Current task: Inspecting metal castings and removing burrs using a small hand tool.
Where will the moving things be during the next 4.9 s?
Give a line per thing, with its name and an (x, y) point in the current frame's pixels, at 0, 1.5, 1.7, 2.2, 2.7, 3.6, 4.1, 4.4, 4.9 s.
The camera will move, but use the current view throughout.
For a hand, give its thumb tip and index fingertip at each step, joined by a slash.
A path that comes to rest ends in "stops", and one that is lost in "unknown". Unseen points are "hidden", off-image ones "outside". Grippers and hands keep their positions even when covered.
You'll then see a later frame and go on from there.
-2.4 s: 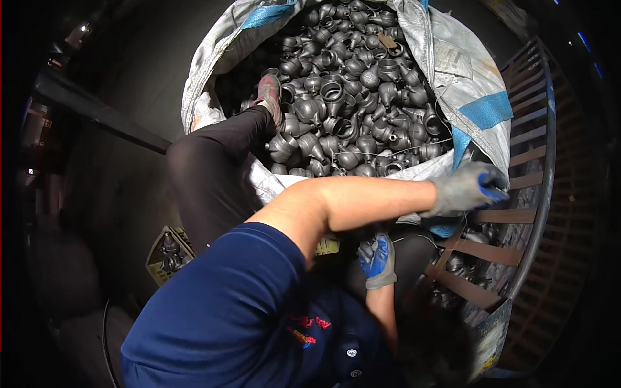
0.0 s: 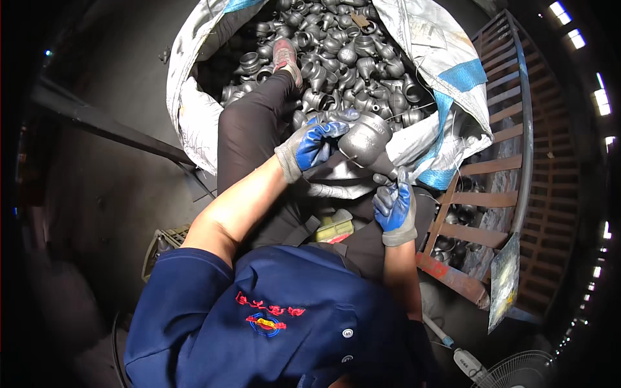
gray bulbous metal casting: (366, 142) (346, 139) (349, 138) (356, 137) (359, 140) (370, 147) (370, 163) (368, 168) (358, 154)
small slim scraper tool: hidden (391, 177) (394, 174) (406, 174) (407, 169) (430, 162) (430, 131) (420, 126) (412, 142)
left hand: (344, 124)/(356, 115) (330, 112)/(356, 118) (332, 111)/(350, 114) (335, 112)/(343, 108) (340, 111)/(348, 103) (343, 125)/(352, 118) (359, 146)/(374, 149) (363, 153)/(378, 154) (348, 139)/(367, 136)
right hand: (406, 173)/(390, 170) (352, 180)/(363, 159) (360, 179)/(374, 159) (383, 175)/(385, 159) (397, 171)/(384, 175) (402, 169)/(408, 154) (413, 140)/(406, 139) (404, 138)/(397, 137) (410, 160)/(405, 136)

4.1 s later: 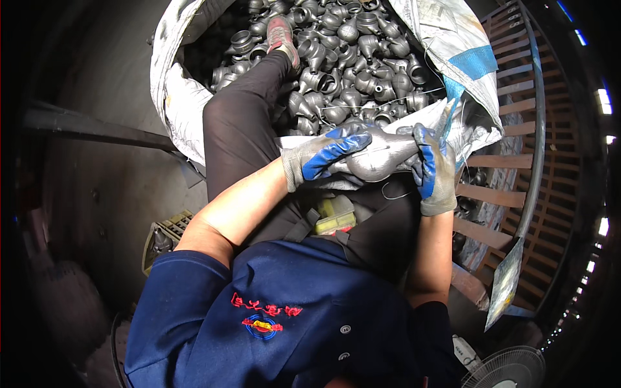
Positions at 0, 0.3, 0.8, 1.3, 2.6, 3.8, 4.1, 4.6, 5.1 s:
gray bulbous metal casting: (376, 156) (375, 162) (364, 147) (361, 145) stops
small slim scraper tool: (442, 124) (433, 118) (425, 137) (396, 153) (393, 150) (393, 155) (394, 152) (389, 154) (390, 160)
left hand: (366, 139)/(381, 139) (371, 148)/(385, 145) (354, 130)/(374, 126) (341, 120)/(369, 128) (351, 127)/(367, 120) (355, 131)/(368, 124) (358, 132)/(367, 124) (357, 134)/(365, 125) (361, 138)/(363, 119)
right hand: (424, 133)/(415, 130) (415, 130)/(406, 128) (422, 158)/(417, 130) (401, 177)/(402, 147) (399, 179)/(397, 154) (401, 179)/(401, 155) (406, 182)/(402, 159) (399, 177)/(399, 157) (406, 182)/(400, 163)

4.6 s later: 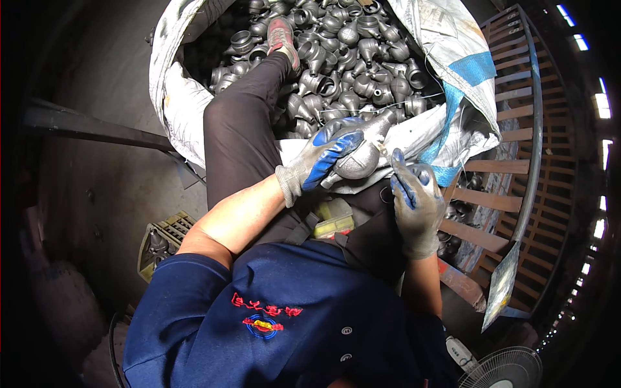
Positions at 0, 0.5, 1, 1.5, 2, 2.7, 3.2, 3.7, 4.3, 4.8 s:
small slim scraper tool: (390, 159) (390, 165) (398, 157) (390, 164) (406, 163) (391, 162) (394, 157) (394, 157) (387, 156) (397, 155)
right hand: (399, 182)/(400, 163) (406, 187)/(400, 167) (408, 185)/(408, 161) (411, 187)/(404, 167) (417, 180)/(412, 160) (400, 185)/(400, 166) (407, 186)/(404, 166) (398, 186)/(398, 166) (397, 184)/(398, 162) (402, 180)/(407, 163)

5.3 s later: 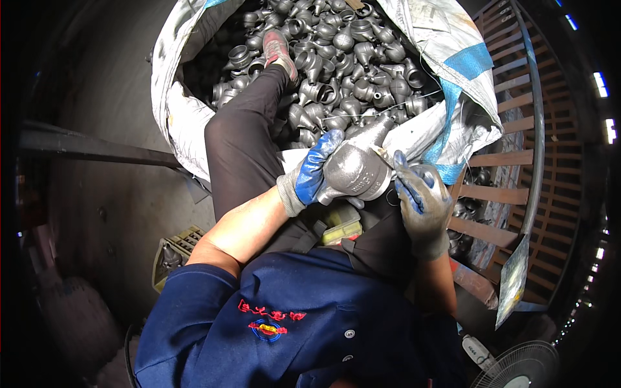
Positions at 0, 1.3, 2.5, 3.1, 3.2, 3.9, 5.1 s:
small slim scraper tool: (388, 162) (388, 168) (393, 165) (396, 174) (396, 174) (392, 166) (404, 142)
left hand: (332, 128)/(370, 140) (334, 129)/(370, 136) (339, 133)/(367, 137) (344, 144)/(369, 144) (344, 145)/(368, 144) (361, 153)/(358, 132) (343, 142)/(371, 146)
right hand: (402, 186)/(402, 168) (405, 190)/(401, 173) (410, 189)/(404, 165) (416, 193)/(408, 174) (417, 194)/(408, 175) (409, 190)/(402, 169) (379, 173)/(386, 153)

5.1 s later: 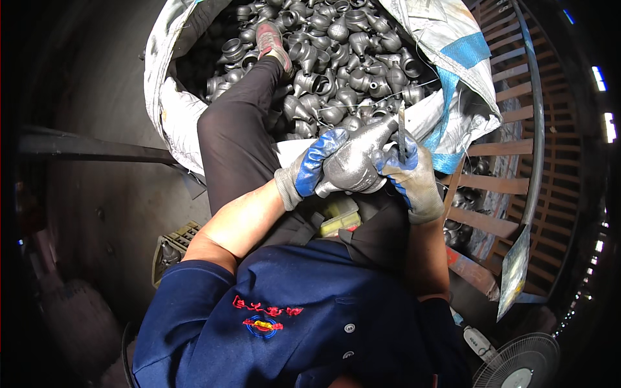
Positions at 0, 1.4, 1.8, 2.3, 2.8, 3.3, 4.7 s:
gray bulbous metal casting: (356, 163) (376, 171) (376, 165) (382, 174) (404, 170) (383, 170) (336, 146)
small slim scraper tool: (402, 131) (438, 142) (440, 157) (413, 196) (425, 195) hidden (424, 220)
left hand: (339, 132)/(368, 136) (375, 177)/(387, 144) (377, 184)/(381, 134) (383, 197)/(382, 140) (395, 194)/(395, 139) (374, 132)/(388, 120) (326, 102)/(342, 100)
right hand: (377, 163)/(384, 143) (405, 146)/(407, 128) (445, 154)/(440, 128) (420, 210)/(425, 179) (432, 191)/(416, 196) (418, 168)/(406, 164) (416, 253)/(432, 222)

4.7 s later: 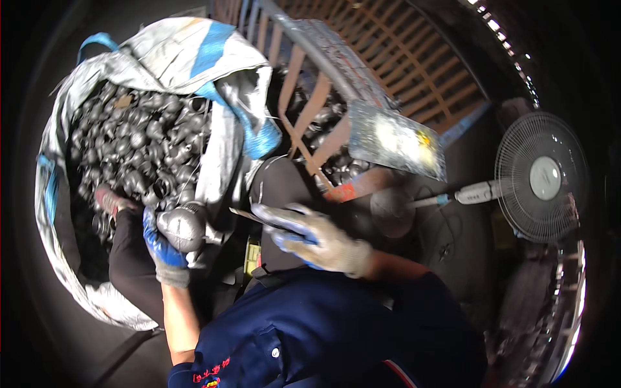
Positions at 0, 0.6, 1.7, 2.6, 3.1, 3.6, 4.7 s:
small slim scraper tool: (252, 216) (448, 178) (413, 160) (215, 199) (202, 218) stops
left hand: (150, 213)/(156, 200) (157, 205)/(166, 192) (160, 208)/(165, 194) (148, 209)/(152, 202) (141, 213)/(147, 209) (145, 212)/(152, 210) (147, 213)/(154, 210)
right hand: (277, 241)/(262, 209) (458, 188)/(455, 171) (423, 172)/(416, 153) (231, 220)/(217, 213) (229, 224)/(211, 213) stops

